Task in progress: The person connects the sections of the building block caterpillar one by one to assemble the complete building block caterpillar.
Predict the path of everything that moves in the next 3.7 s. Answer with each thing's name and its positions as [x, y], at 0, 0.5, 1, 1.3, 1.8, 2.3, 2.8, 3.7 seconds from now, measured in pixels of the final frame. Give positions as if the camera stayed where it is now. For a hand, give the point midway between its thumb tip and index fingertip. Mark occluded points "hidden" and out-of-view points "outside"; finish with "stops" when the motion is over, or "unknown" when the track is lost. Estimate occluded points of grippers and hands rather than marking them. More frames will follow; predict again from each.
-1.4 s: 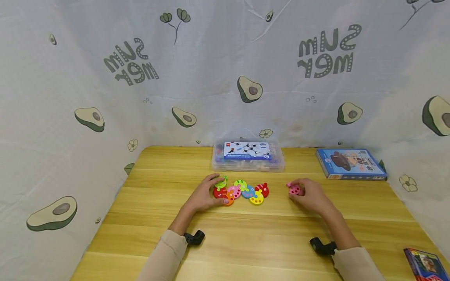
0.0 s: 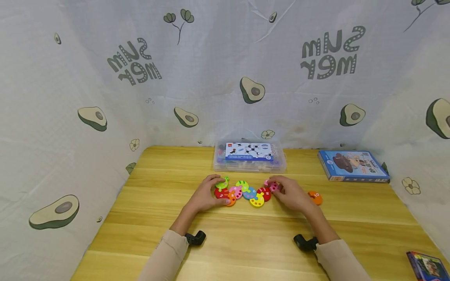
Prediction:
orange caterpillar tail block: [316, 197] [316, 197] [316, 197] [316, 197] [316, 197] [317, 196] [316, 197] [284, 193]
right hand: [279, 188] [279, 189] [278, 190] [280, 189] [299, 190] [317, 194] [322, 199] [291, 195]

